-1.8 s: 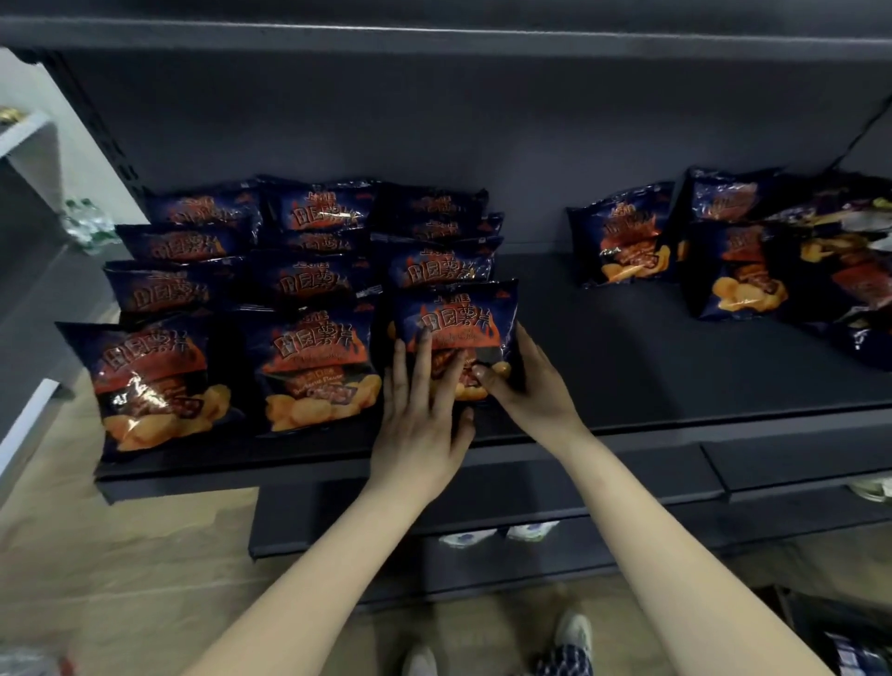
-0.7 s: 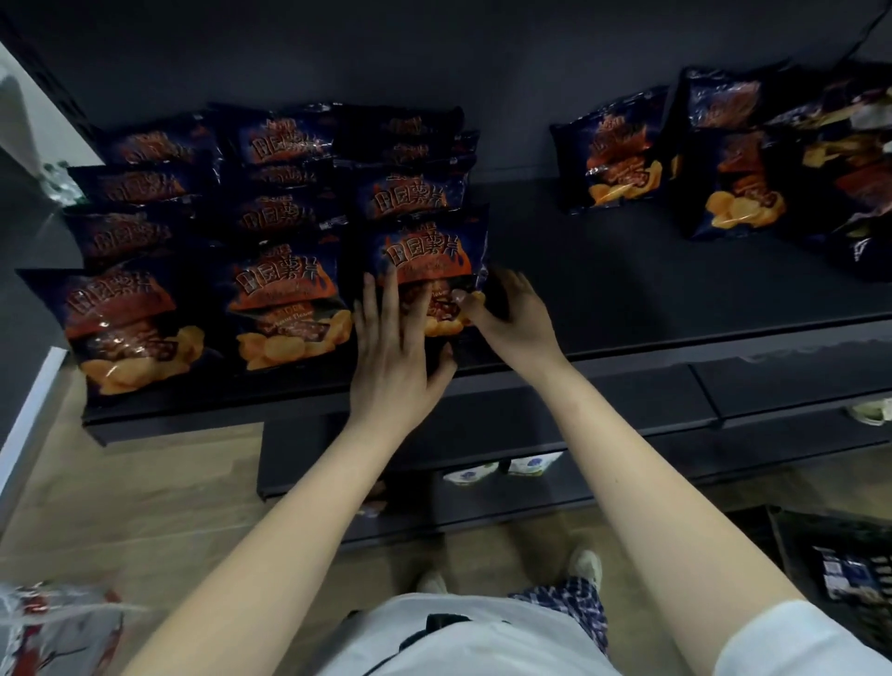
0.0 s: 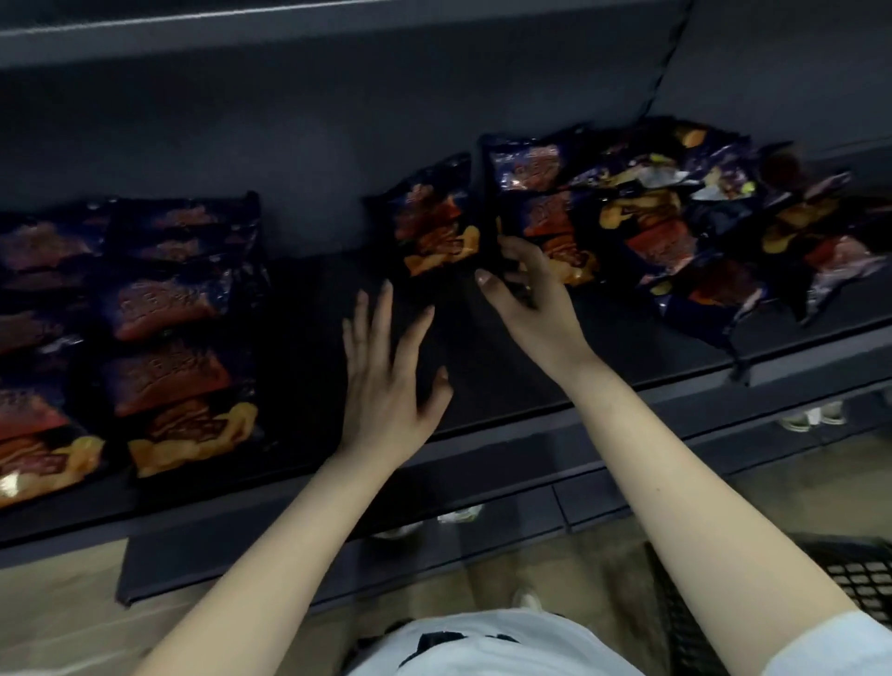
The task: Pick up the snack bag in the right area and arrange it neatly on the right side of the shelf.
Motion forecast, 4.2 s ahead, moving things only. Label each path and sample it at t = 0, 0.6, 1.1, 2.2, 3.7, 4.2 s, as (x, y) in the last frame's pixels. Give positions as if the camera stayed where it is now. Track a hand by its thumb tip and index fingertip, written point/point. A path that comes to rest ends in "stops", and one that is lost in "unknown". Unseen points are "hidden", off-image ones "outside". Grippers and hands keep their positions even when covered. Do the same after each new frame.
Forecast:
blue and orange chip bag: (714, 300) (714, 300) (718, 297) (529, 286) (376, 339) (374, 262)
left hand: (441, 364)/(428, 303) (686, 342)/(718, 277) (708, 350)/(728, 296) (467, 303)/(449, 192) (372, 330)/(353, 336) (332, 283)/(345, 285)
right hand: (479, 273)/(494, 237) (755, 274)/(781, 235) (784, 287)/(790, 255) (557, 286)/(544, 263) (403, 275)/(391, 189) (371, 308)/(373, 275)

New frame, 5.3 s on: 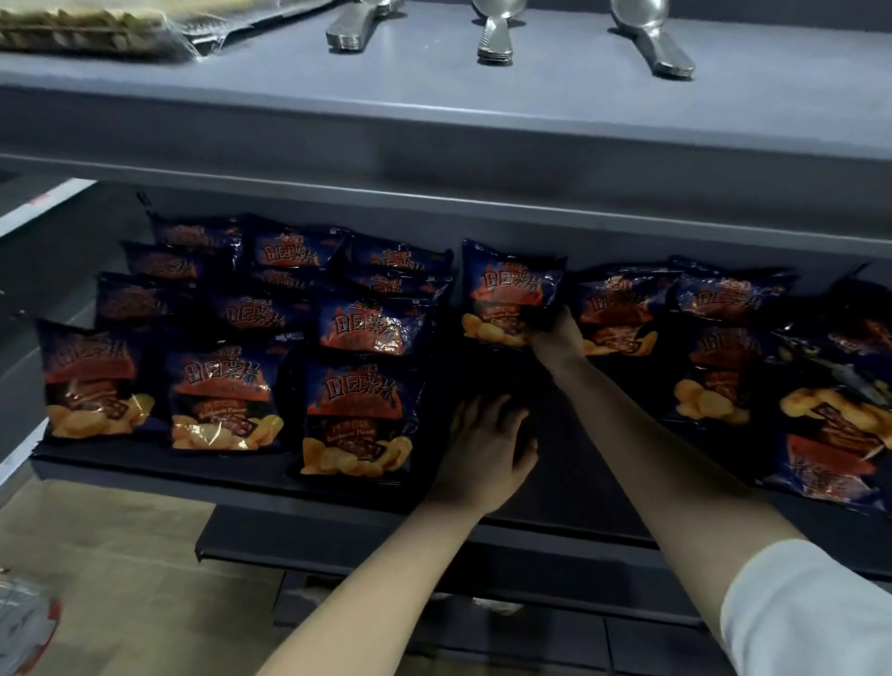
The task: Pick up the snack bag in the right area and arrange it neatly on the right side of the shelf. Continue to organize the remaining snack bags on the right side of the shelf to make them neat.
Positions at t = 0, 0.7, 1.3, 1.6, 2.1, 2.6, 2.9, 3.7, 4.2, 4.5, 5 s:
blue and orange chip bag: (833, 439) (833, 439) (819, 440) (848, 459) (769, 501) (773, 368) (705, 388) (612, 328) (503, 341) (500, 335) (502, 329)
left hand: (533, 437)/(520, 406) (539, 436)/(539, 403) (812, 445)/(762, 395) (861, 465)/(829, 416) (796, 470)/(762, 408) (650, 313)/(660, 318) (686, 380)/(666, 355) (550, 405)/(526, 368) (539, 443)/(521, 441) (536, 454)/(523, 410) (536, 450)/(526, 407)
right hand: (527, 322)/(537, 318) (611, 325)/(634, 294) outside (881, 488)/outside (812, 464)/(801, 364) (814, 388)/(808, 380) (730, 418)/(736, 405) (610, 338)/(633, 315) (510, 351)/(516, 328) (504, 338)/(548, 321) (620, 360)/(658, 349)

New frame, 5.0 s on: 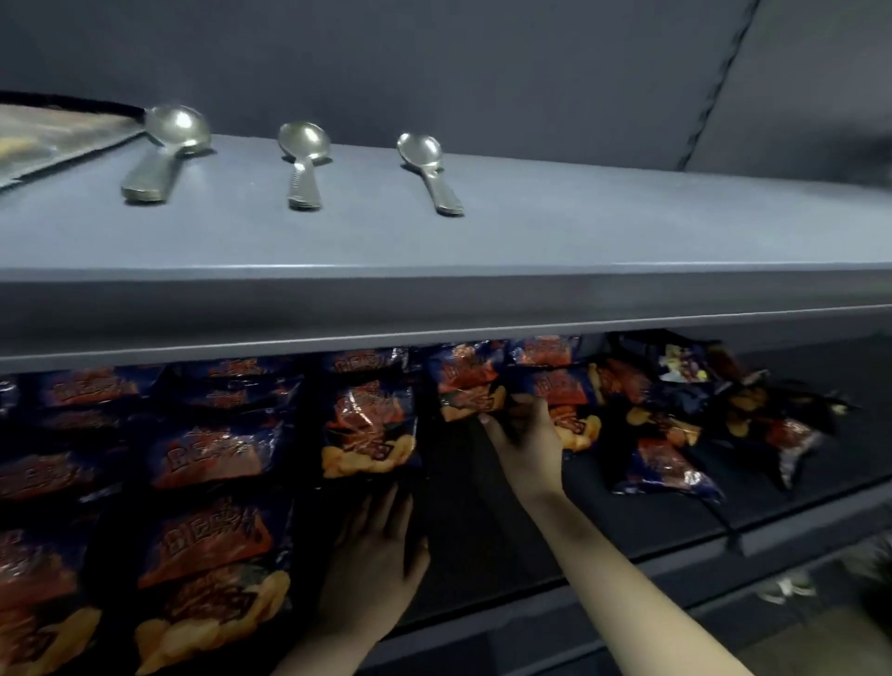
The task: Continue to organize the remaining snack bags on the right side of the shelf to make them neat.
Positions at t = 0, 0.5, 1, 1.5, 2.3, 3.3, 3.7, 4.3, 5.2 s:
blue and orange chip bag: (666, 453) (666, 453) (656, 458) (675, 389) (617, 424) (381, 452) (371, 455) (367, 444) (367, 444)
left hand: (429, 531)/(411, 488) (547, 487)/(539, 459) (658, 443)/(625, 393) (682, 410)/(661, 393) (608, 428)/(597, 379) (429, 560)/(426, 545) (418, 551)/(412, 513) (489, 531)/(497, 507) (562, 420)/(529, 392)
right hand: (483, 419)/(509, 401) (618, 416)/(631, 410) (653, 435)/(670, 400) (712, 380)/(715, 379) (627, 435)/(610, 398) (401, 461)/(396, 432) (395, 466)/(413, 432) (504, 484)/(514, 449) (635, 460)/(633, 430)

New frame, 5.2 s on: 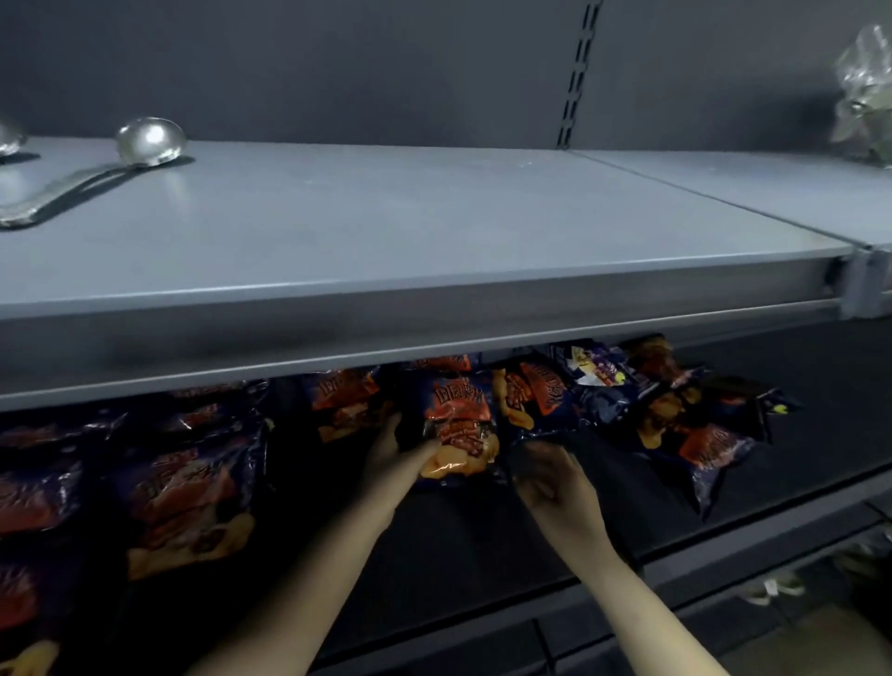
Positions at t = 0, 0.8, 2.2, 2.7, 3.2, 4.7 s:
blue and orange chip bag: (456, 425) (365, 459) (162, 551) stops
blue and orange chip bag: (697, 438) (697, 438) (697, 438) (697, 438) (697, 438) (555, 417)
left hand: (441, 437)/(414, 405) (318, 530)/(293, 486) unknown
right hand: (520, 479)/(522, 444) (376, 480)/(381, 443) (187, 567)/(227, 478) (205, 558)/(226, 488) (424, 468)/(447, 431) (610, 450)/(578, 420)

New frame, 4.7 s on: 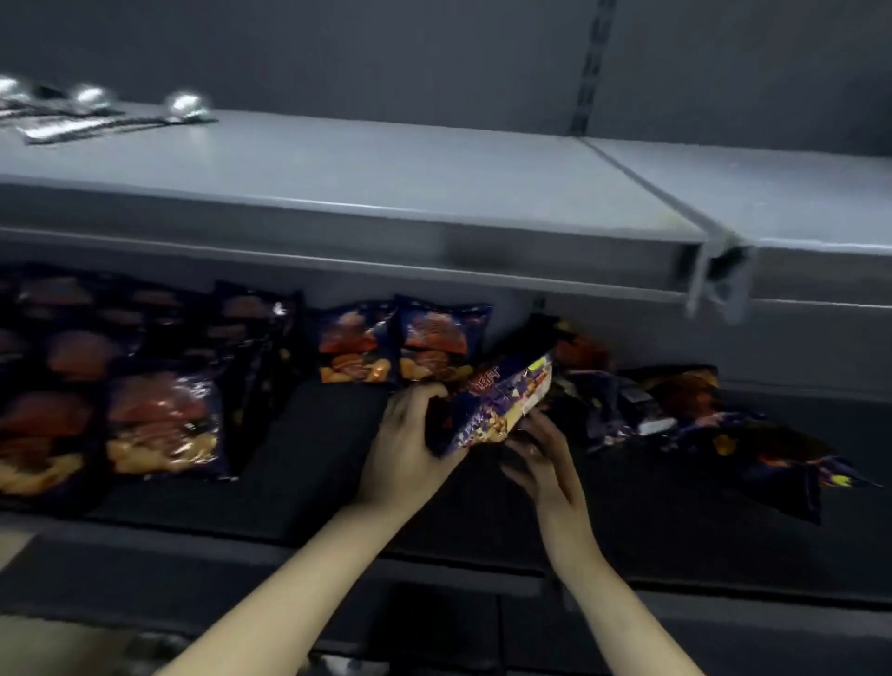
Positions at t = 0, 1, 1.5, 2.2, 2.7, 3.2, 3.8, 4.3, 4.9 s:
blue and orange chip bag: (495, 404) (270, 396) (282, 415) (350, 371) (313, 359) (300, 359) (298, 361) (305, 355) (305, 355)
left hand: (468, 441)/(448, 393) (297, 420)/(269, 361) (317, 442)/(313, 392) (331, 460)/(328, 413) (319, 460)/(329, 455) (322, 465)/(332, 448) (321, 465)/(333, 449) (322, 476)/(337, 457) (326, 477)/(334, 456)
right hand: (525, 445)/(517, 413) (330, 420)/(343, 387) (337, 421)/(342, 402) (389, 397)/(401, 369) (338, 380)/(373, 362) (328, 388)/(379, 355) (322, 384)/(381, 356) (382, 373)/(409, 361) (436, 339)/(490, 321)

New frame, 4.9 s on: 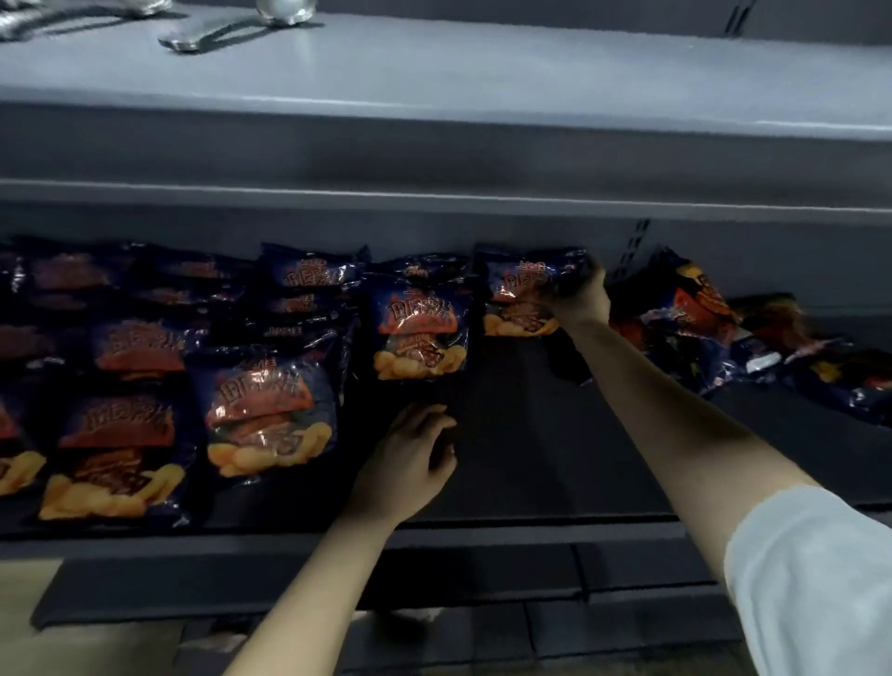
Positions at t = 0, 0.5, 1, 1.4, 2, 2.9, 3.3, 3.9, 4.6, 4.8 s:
blue and orange chip bag: (118, 457) (118, 457) (118, 457) (118, 457) (118, 457) (118, 457) (118, 457) (118, 457) (133, 453) (134, 427)
blue and orange chip bag: (530, 291) (534, 276) (558, 258) (505, 358) (444, 387) (418, 375) stops
left hand: (448, 448)/(448, 426) (455, 443)/(452, 410) (453, 443)/(455, 405) (449, 440)/(450, 409) (468, 485)/(466, 465) (448, 496)/(450, 459) (445, 498)/(448, 470) (114, 471)/(121, 428) (126, 502)/(122, 442) (128, 479)/(122, 422)
right hand: (531, 291)/(582, 266) (571, 285)/(592, 264) (605, 268)/(624, 249) (542, 355)/(553, 330) (471, 409)/(485, 363) (435, 406)/(487, 350) (458, 403)/(489, 356) (192, 443)/(161, 406) (136, 511)/(128, 460) (131, 487)/(117, 436)

